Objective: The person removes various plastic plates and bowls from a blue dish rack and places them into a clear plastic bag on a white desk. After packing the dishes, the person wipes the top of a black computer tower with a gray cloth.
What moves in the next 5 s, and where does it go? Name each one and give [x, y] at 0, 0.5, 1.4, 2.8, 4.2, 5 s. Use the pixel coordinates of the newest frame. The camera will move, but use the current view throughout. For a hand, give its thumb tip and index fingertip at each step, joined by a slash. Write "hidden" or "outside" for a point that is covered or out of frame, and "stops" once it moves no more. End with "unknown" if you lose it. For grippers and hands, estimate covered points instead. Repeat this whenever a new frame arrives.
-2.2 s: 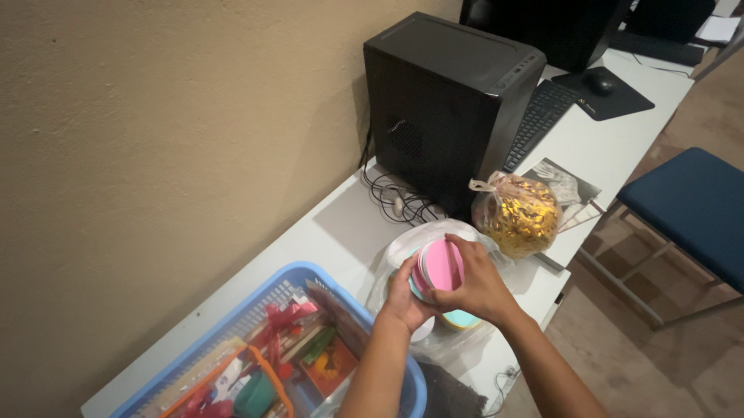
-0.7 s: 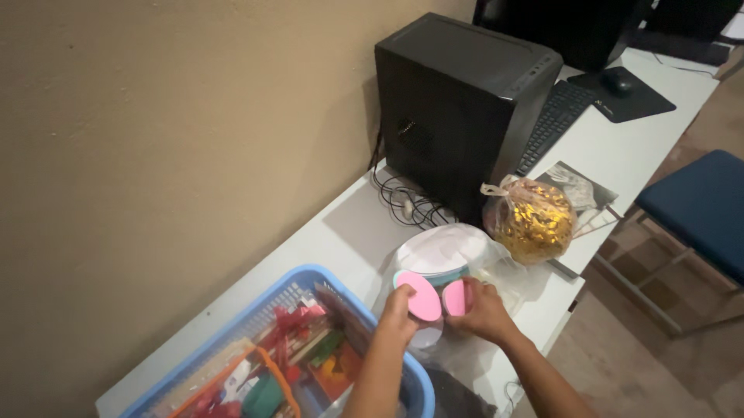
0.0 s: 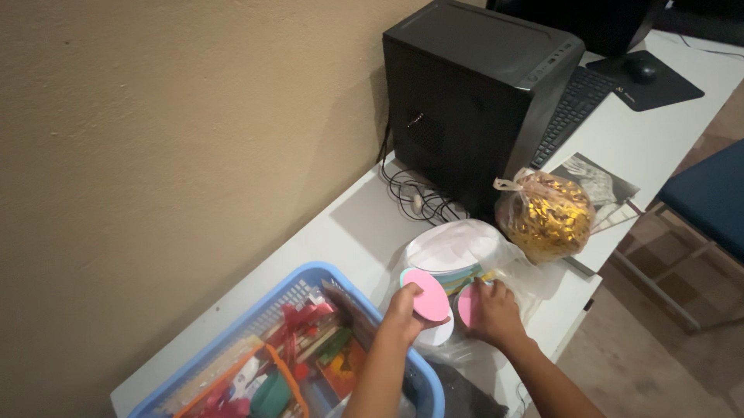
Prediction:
stack of pink-topped round discs: [471, 307] [470, 306] [489, 308] [489, 308] [470, 305] [474, 305]
stack of pink-topped round discs: [425, 295] [427, 296] [437, 302] [418, 332] [431, 316] [436, 314]
left hand: [420, 288]/[429, 283] [420, 289]/[431, 285] [440, 286]/[445, 282] [423, 284]/[413, 277] [433, 306]/[422, 283] [437, 315]/[438, 290]
right hand: [466, 326]/[481, 276] [465, 327]/[478, 277] [436, 331]/[432, 270] [419, 338]/[415, 298] [470, 306]/[478, 272] [473, 335]/[480, 276]

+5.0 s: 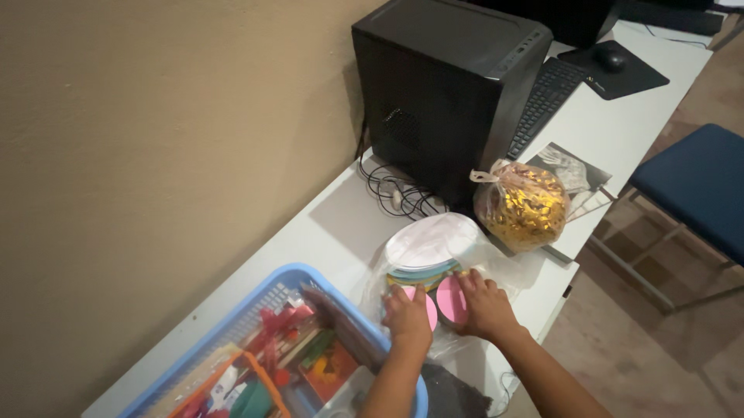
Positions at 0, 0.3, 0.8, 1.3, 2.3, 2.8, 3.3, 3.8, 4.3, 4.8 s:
stack of pink-topped round discs: [455, 300] [455, 301] [451, 295] [454, 303] [458, 317] [459, 302] [465, 305] stops
stack of pink-topped round discs: [418, 310] [418, 309] [395, 315] [395, 312] [416, 332] [416, 313] stops
left hand: [419, 311]/[420, 286] [417, 310]/[420, 288] [445, 308]/[427, 278] [451, 324]/[441, 287] [413, 320]/[403, 289] [382, 293]/[381, 285] [390, 270]/[383, 255] [424, 257]/[409, 233] [451, 241]/[436, 213] [485, 212]/[448, 195]
right hand: [455, 329]/[460, 270] [460, 331]/[453, 276] [450, 314]/[456, 270] [451, 307]/[461, 268] [476, 306]/[469, 290] [467, 293]/[461, 272] [491, 221]/[519, 178] [501, 242]/[517, 193] [531, 222]/[540, 186] [574, 207]/[565, 175]

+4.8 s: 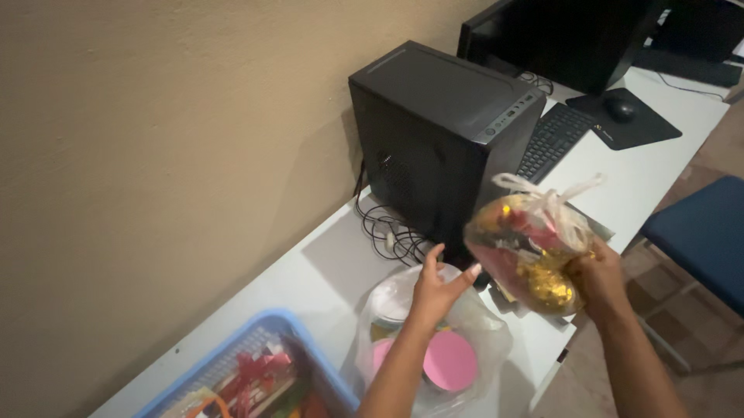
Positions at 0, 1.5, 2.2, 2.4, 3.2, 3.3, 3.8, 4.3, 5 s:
knotted bag of gold foil pieces: [530, 253] [444, 343] [431, 358] [426, 364] [427, 365] [428, 367] [438, 372] [436, 378] [440, 361]
large clear plastic bag: [435, 341] [420, 336] [434, 346] [436, 349] [432, 347] [432, 349] [428, 350] [433, 346] [431, 367]
left hand: [472, 269]/[438, 244] [386, 335]/[370, 319] [374, 329]/[361, 304] [368, 334]/[355, 309] [408, 331]/[407, 315] [409, 334]/[408, 318] [420, 339]/[417, 320] [438, 392]/[429, 330] [437, 348]/[437, 326]
right hand: [570, 267]/[563, 232] [472, 369]/[468, 301] [469, 377]/[436, 323] [447, 375]/[426, 328] [454, 367]/[421, 330] [453, 370]/[419, 327] [494, 326]/[471, 311] [498, 341]/[498, 326] [504, 301]/[505, 285]

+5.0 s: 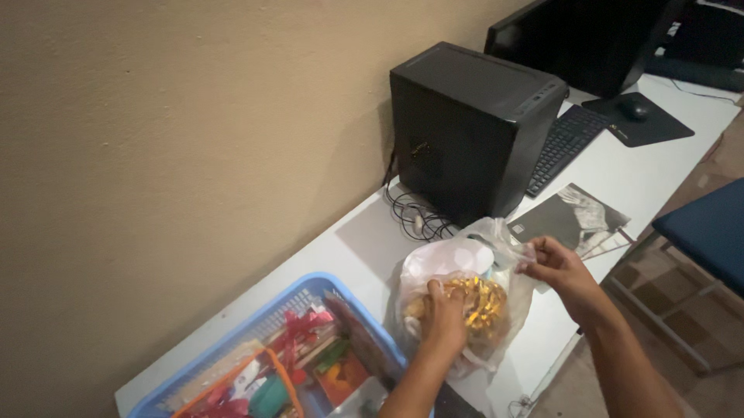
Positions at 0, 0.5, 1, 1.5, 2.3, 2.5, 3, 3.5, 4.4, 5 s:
large clear plastic bag: [465, 294] [458, 305] [455, 319] [451, 318] [442, 322] [440, 322] [438, 326] [444, 331] [443, 329] [438, 330]
left hand: [461, 311]/[460, 293] [446, 269]/[433, 248] [471, 270]/[466, 251] [465, 265]/[453, 252] [441, 279]/[433, 287] [460, 279]/[473, 286] [449, 303]/[446, 297] [451, 317]/[443, 293] [458, 296]/[468, 300] [447, 299]/[447, 298]
right hand: [523, 265]/[523, 251] [498, 258]/[503, 250] [468, 266]/[471, 259] [440, 310]/[444, 295] [460, 352]/[451, 342] [447, 334]/[443, 326] [443, 300]/[434, 292] [451, 300]/[449, 292] [460, 300]/[468, 316] [475, 293]/[486, 315]

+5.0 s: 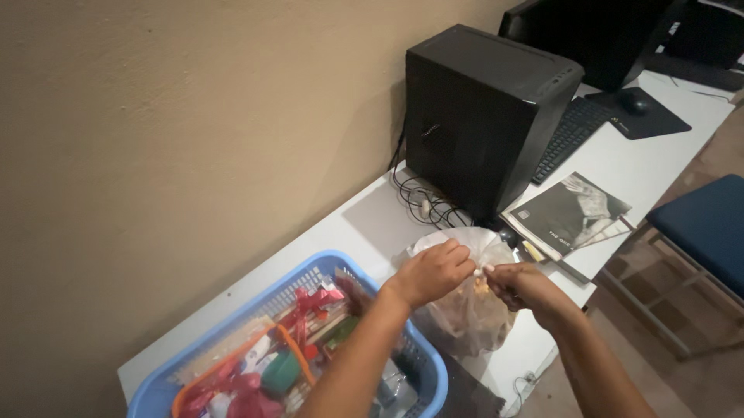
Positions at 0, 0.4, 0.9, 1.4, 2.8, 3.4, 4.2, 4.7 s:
left hand: [463, 270]/[464, 269] [437, 269]/[441, 266] [420, 279]/[422, 278] [410, 280]/[417, 277] [469, 273]/[473, 281] [467, 276]/[466, 291] [470, 273]/[467, 277] [461, 267]/[469, 275]
right hand: [488, 267]/[499, 288] [507, 271]/[521, 289] [531, 274]/[544, 287] [532, 281]/[545, 292] [471, 259]/[473, 251] [470, 282]/[468, 276] [484, 271]/[477, 255] [476, 273]/[480, 277]

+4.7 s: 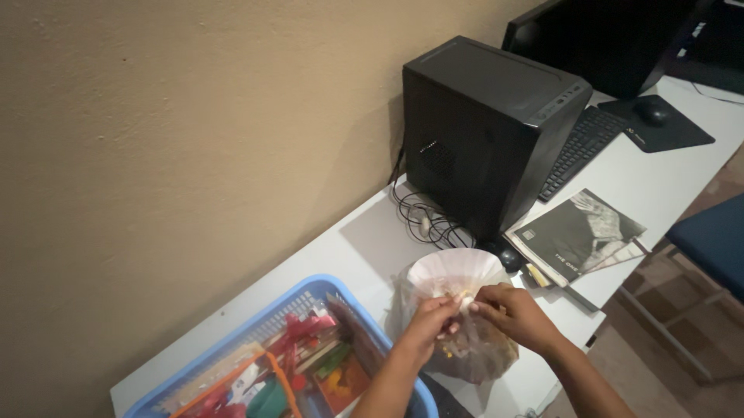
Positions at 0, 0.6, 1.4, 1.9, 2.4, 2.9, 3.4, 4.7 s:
left hand: [458, 299]/[466, 308] [456, 309]/[452, 302] [430, 285]/[396, 277] [435, 302]/[429, 317] [408, 320]/[428, 321] [412, 324]/[428, 325] [412, 326]/[425, 326] [413, 327]/[413, 322]
right hand: [473, 308]/[479, 311] [494, 300]/[497, 298] [526, 287]/[539, 276] [491, 309]/[512, 286] [480, 270]/[497, 258] [484, 268]/[501, 268] [482, 270]/[508, 270] [497, 279]/[483, 296]

